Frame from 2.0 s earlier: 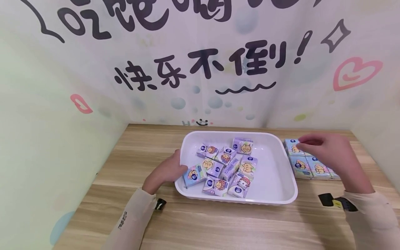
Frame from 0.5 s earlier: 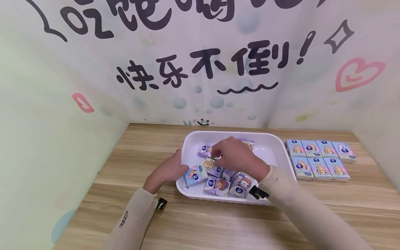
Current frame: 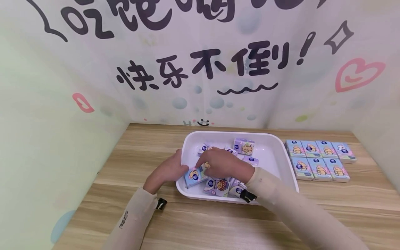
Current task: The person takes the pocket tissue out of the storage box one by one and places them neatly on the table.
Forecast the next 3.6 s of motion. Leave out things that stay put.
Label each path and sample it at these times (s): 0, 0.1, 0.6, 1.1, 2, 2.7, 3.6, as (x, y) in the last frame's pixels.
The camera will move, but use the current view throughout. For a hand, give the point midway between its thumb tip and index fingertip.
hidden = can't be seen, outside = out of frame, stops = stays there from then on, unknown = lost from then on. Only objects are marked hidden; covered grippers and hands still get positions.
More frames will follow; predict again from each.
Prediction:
blue pocket tissue pack: (195, 176) (195, 176) (194, 176) (200, 177) (215, 165) (241, 152) (284, 149)
right hand: (200, 170) (199, 172) (201, 175) (205, 176) (217, 162) (243, 153) (289, 147)

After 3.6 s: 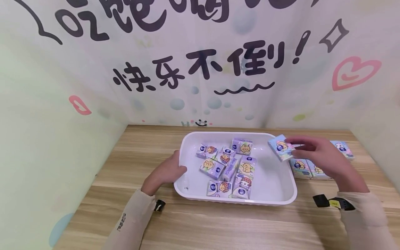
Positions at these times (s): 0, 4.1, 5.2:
blue pocket tissue pack: (282, 148) (353, 168) (353, 168)
right hand: (287, 146) (350, 156) (261, 156)

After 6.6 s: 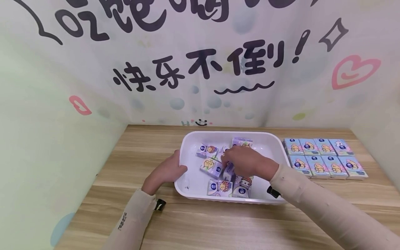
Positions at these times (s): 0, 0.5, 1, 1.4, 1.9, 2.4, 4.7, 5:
purple tissue pack with yellow cartoon: (229, 170) (232, 166) (241, 155) (256, 155) (279, 158) (305, 167) (307, 187) (305, 186)
right hand: (229, 168) (233, 163) (243, 156) (257, 151) (281, 153) (309, 163) (311, 181) (304, 171)

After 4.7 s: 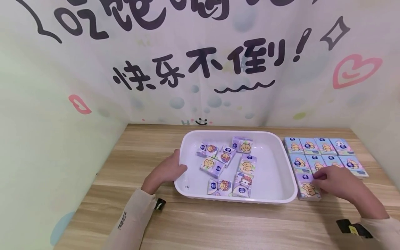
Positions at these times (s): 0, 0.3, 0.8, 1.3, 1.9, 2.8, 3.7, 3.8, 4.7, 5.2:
purple tissue pack with yellow cartoon: (248, 165) (248, 165) (248, 165) (248, 165) (247, 165) (248, 158) (259, 155) (261, 155) (293, 166) (317, 175)
right hand: (311, 180) (304, 171) (272, 161) (249, 159) (245, 162) (244, 155) (258, 151) (260, 150) (296, 159) (321, 169)

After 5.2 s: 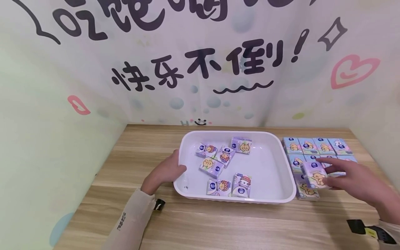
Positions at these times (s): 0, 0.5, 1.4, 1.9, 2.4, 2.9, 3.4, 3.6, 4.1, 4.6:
purple tissue pack with yellow cartoon: (316, 175) (328, 184) (326, 187) (325, 187) stops
right hand: (319, 168) (332, 179) (328, 184) (329, 186) (325, 174) (290, 162) (256, 167) (246, 175) (236, 186) (239, 185)

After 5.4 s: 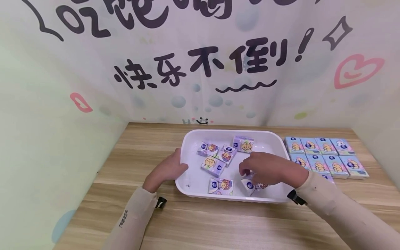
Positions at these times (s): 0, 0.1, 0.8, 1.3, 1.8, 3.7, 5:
purple tissue pack with white cat: (253, 185) (255, 180) (262, 170) (268, 170) (282, 172) hidden hidden
right hand: (245, 181) (246, 178) (255, 163) (266, 163) (281, 163) unknown

